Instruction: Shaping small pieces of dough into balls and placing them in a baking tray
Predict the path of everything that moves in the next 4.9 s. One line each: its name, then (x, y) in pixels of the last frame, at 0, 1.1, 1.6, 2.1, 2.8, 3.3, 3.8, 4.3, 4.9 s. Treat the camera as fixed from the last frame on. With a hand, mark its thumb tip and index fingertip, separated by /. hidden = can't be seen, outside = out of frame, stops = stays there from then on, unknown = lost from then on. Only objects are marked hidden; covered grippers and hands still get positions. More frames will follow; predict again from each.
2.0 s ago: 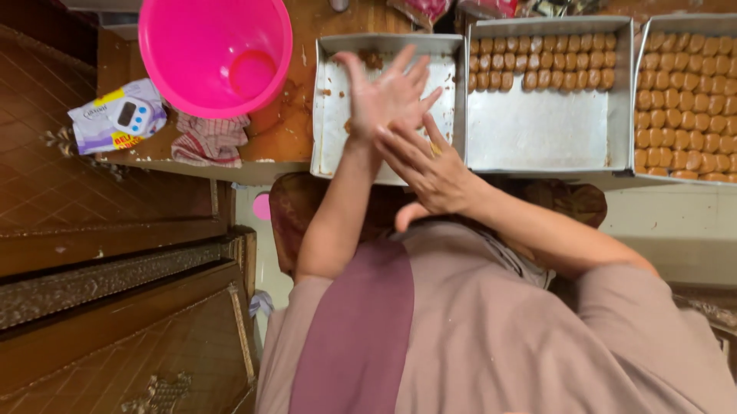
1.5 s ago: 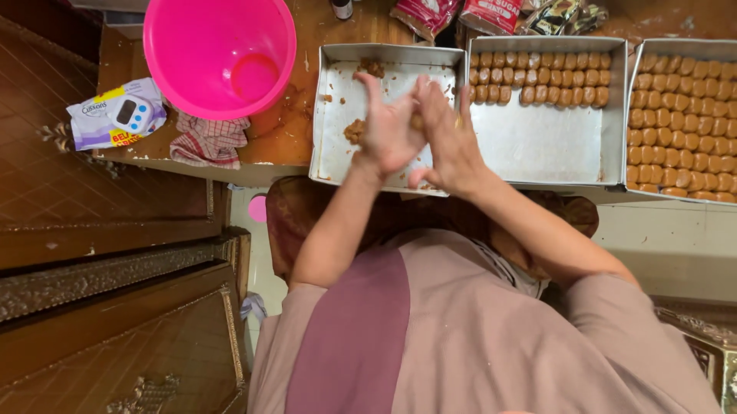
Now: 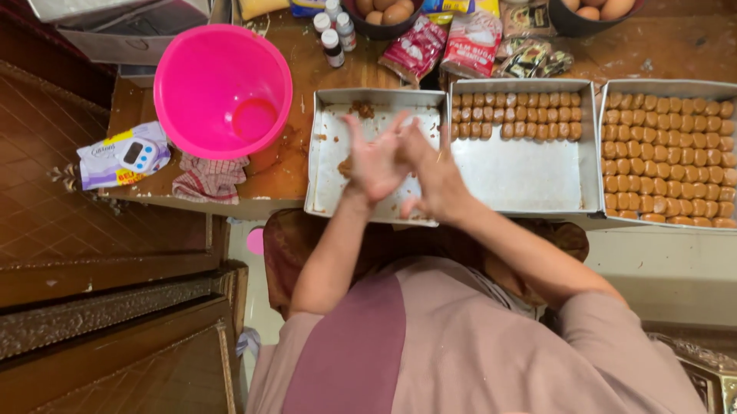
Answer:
small brown dough ball: (400, 156) hidden (431, 153) (438, 156) (431, 166) (421, 170) hidden hidden hidden
left hand: (337, 118)/(407, 110) (435, 159)/(441, 144) (420, 154)/(440, 148) (417, 195)/(418, 202) (352, 278)/(387, 282) (422, 176)/(424, 185) (431, 161)/(437, 153) (437, 160)/(441, 148) (440, 172)/(438, 143)
right hand: (402, 219)/(398, 136) (417, 156)/(415, 145) (422, 162)/(423, 142) (428, 164)/(433, 145) (418, 171)/(424, 152) (413, 170)/(416, 158) (418, 162)/(420, 150) (426, 158)/(424, 148) (428, 173)/(435, 145)

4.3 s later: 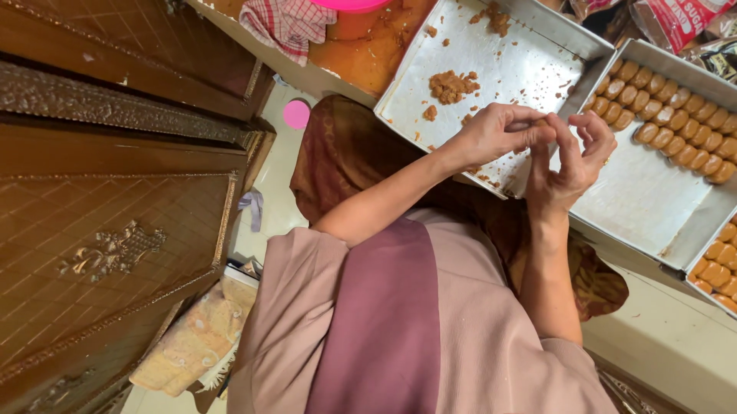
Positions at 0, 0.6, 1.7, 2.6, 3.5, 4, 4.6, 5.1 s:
left hand: (548, 136)/(558, 122) (540, 150)/(560, 116) (493, 125)/(507, 116) (489, 129)/(501, 114) (487, 127)/(500, 111) (490, 127)/(503, 111) (500, 119)/(514, 103) (499, 120)/(513, 105)
right hand: (544, 129)/(549, 117) (532, 147)/(568, 122) (558, 149)/(547, 150) (569, 116)/(562, 104) (597, 139)/(555, 152) (554, 135)/(567, 123) (600, 140)/(554, 137) (591, 139)/(564, 132)

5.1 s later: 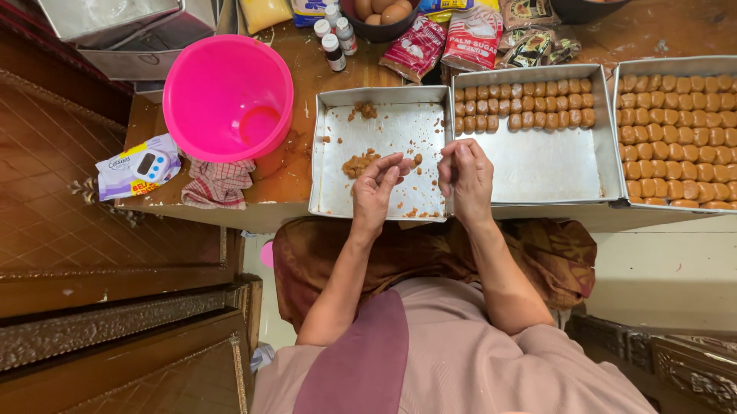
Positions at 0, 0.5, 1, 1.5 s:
left hand: (398, 168)/(401, 153) (338, 131)/(371, 108) (350, 152)/(396, 128) (329, 122)/(397, 111)
right hand: (464, 144)/(445, 151) (398, 241)/(386, 158) (387, 165)/(401, 120) (371, 253)/(376, 169)

